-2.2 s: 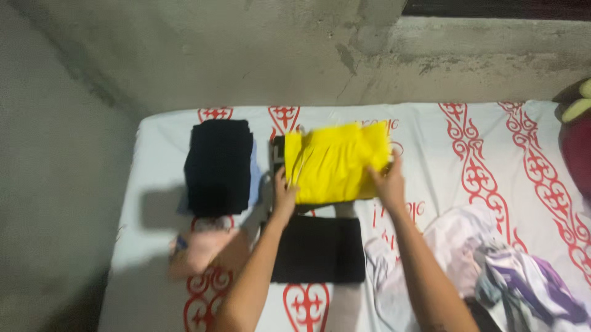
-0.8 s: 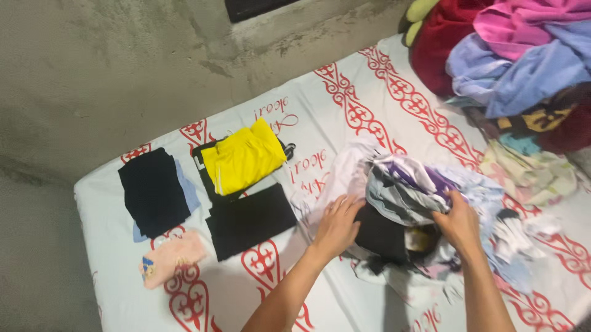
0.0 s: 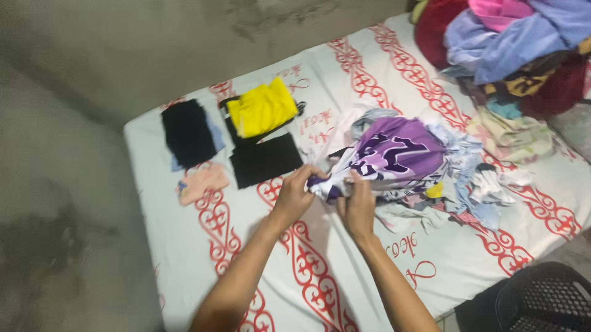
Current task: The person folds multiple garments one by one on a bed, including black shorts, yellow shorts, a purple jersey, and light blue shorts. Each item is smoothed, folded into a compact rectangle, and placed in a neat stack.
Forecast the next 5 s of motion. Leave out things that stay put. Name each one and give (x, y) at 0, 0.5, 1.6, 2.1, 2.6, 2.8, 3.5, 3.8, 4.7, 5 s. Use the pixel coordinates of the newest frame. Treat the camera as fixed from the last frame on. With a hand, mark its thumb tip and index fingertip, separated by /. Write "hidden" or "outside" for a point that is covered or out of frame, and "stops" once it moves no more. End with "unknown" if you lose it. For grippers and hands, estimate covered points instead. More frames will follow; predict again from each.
purple and white jersey: (388, 157) (285, 235) (206, 259) (201, 258) (222, 262) (227, 266) (235, 206) (235, 225) (258, 192) (251, 183)
left hand: (312, 188)/(321, 175) (211, 199)/(205, 186) (103, 226)/(104, 231) (94, 229)/(104, 216) (159, 257)/(154, 247) (159, 263)/(159, 254) (202, 210)/(199, 201) (213, 278)/(219, 263) (226, 231)/(217, 238) (216, 211)/(213, 213)
right hand: (346, 197)/(353, 174) (300, 238)/(297, 228) (285, 179)/(282, 178) (290, 188)/(289, 171) (312, 201)/(314, 194) (319, 213)/(321, 207) (319, 151)/(319, 149) (331, 234)/(330, 234) (309, 211)/(319, 217) (314, 183)/(317, 187)

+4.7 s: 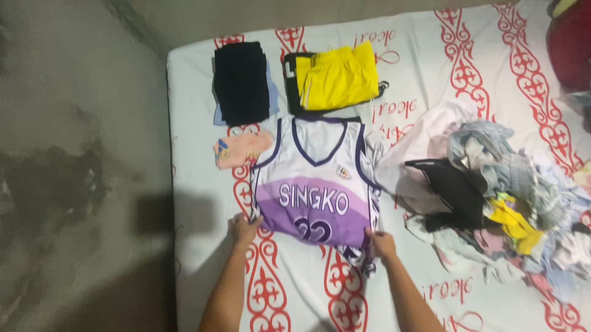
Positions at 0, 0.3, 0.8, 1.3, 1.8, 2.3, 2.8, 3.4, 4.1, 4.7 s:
purple and white jersey: (316, 189) (316, 181) (341, 127) (312, 202) (309, 219) (312, 225) (316, 234) (316, 230) (313, 228) (305, 236)
left hand: (261, 214)/(250, 218) (259, 192)/(255, 193) (197, 112)/(206, 116) (232, 239)/(236, 244) (232, 266)/(237, 263) (238, 272)/(230, 273) (293, 251)/(289, 231) (295, 199)/(284, 181) (399, 245)/(393, 225) (373, 185)/(369, 179)
right hand: (363, 225)/(369, 233) (380, 197)/(381, 201) (488, 102)/(487, 95) (393, 236)/(399, 225) (387, 257)/(388, 257) (387, 264)/(395, 268) (302, 256)/(305, 233) (323, 192)/(328, 175) (407, 240)/(412, 234) (382, 271)/(397, 263)

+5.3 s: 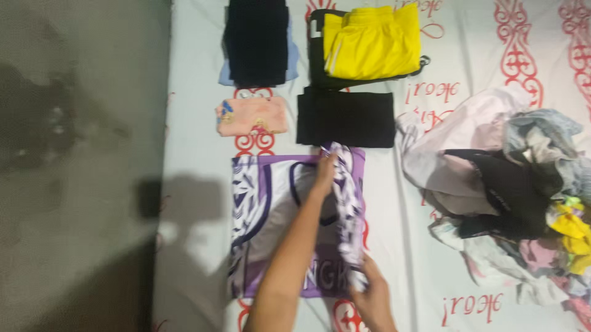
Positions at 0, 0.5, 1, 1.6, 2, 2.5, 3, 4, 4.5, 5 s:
purple and white jersey: (300, 226) (288, 222) (280, 226) (275, 225) (282, 216) (280, 219) (277, 223) (282, 197) (281, 184) (314, 155)
left hand: (335, 151)/(333, 161) (248, 172)/(241, 160) (246, 201)/(240, 195) (249, 208)/(249, 196) (246, 157)/(243, 147) (267, 203)/(266, 183) (261, 251)/(264, 226) (245, 214)/(247, 218) (253, 177)/(227, 170) (290, 157)/(284, 153)
right hand: (352, 283)/(355, 259) (245, 294)/(245, 273) (250, 296)/(252, 292) (307, 239)/(311, 230) (320, 158)/(330, 151) (280, 217)/(277, 194) (310, 251)/(297, 225) (333, 215)/(329, 213) (311, 176)/(328, 161) (342, 163)/(348, 168)

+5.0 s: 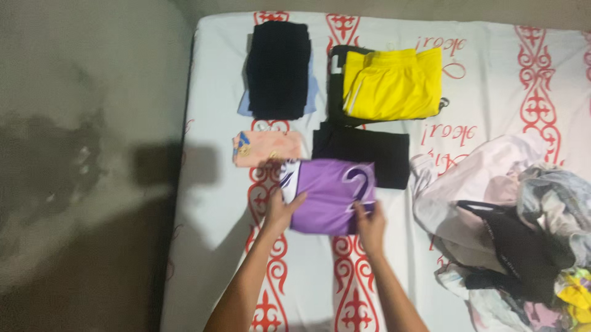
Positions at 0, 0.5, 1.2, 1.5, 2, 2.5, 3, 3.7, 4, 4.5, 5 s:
purple and white jersey: (328, 196) (361, 151) (351, 170) (355, 175) (382, 196) stops
light blue denim shorts: (556, 203) (556, 203) (556, 203) (556, 203) outside (501, 277) outside outside outside outside outside
left hand: (304, 197)/(297, 191) (335, 155)/(307, 140) (322, 182)/(308, 181) (321, 201)/(303, 186) (481, 261)/(468, 250) (422, 288)/(423, 287) outside outside outside outside outside
right hand: (357, 203)/(362, 207) (372, 164)/(380, 145) (375, 177)/(390, 164) (424, 226)/(436, 207) (579, 315)/outside outside outside outside outside outside outside

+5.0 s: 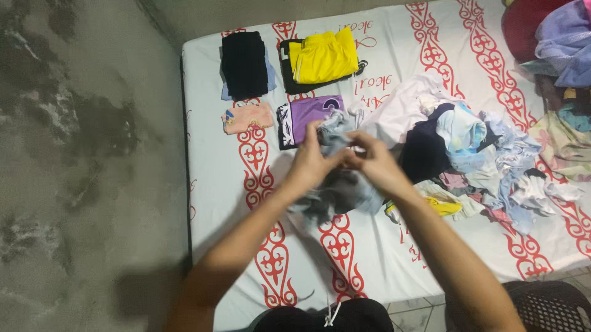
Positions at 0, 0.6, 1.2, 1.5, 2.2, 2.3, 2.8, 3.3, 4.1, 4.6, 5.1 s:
light blue denim shorts: (334, 175) (298, 181) (304, 170) (308, 179) (310, 188) (312, 186) (307, 189) (308, 186) (305, 203) stops
left hand: (339, 146)/(318, 126) (297, 167)/(290, 141) (269, 200)/(278, 197) (294, 201)/(295, 190) (289, 187)/(288, 179) (299, 194)/(296, 183) (306, 204)/(297, 184) (306, 223)/(306, 199) (294, 235)/(298, 230) (284, 198)/(276, 188) (289, 201)/(281, 196)
right hand: (348, 157)/(346, 138) (329, 172)/(317, 140) (319, 216)/(314, 210) (321, 213)/(318, 204) (307, 152)/(303, 140) (296, 160)/(291, 143) (301, 180)/(295, 165) (311, 202)/(311, 184) (327, 248)/(318, 229) (325, 204)/(330, 201) (319, 198)/(326, 198)

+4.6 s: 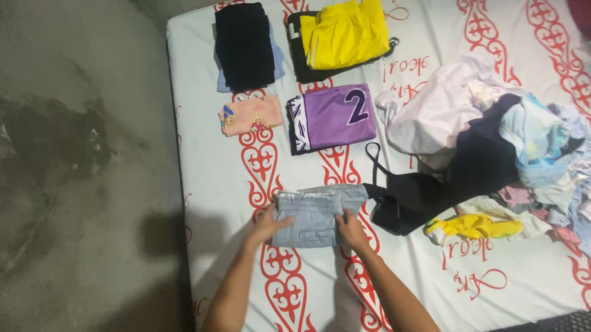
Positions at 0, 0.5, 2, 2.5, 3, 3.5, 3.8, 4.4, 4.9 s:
light blue denim shorts: (314, 217) (313, 217) (246, 22) (234, 35) (233, 37) (251, 45) stops
black bra: (412, 201) (412, 201) (412, 201) (412, 201) (412, 201) (412, 201) (414, 196) (445, 182) (440, 233)
left hand: (290, 215)/(278, 199) (295, 215)/(284, 208) (233, 26)/(227, 21) (243, 64)/(218, 40) (248, 66)/(243, 44) (361, 112)/(371, 103) (427, 166)/(434, 151) (431, 212)/(427, 171) (466, 233)/(450, 217)
right hand: (338, 216)/(343, 210) (332, 213)/(339, 209) (293, 26)/(287, 33) (262, 67)/(261, 45) (254, 85)/(251, 61) (435, 143)/(453, 128) (468, 178)/(513, 192) (448, 176)/(457, 185) (479, 242)/(492, 197)

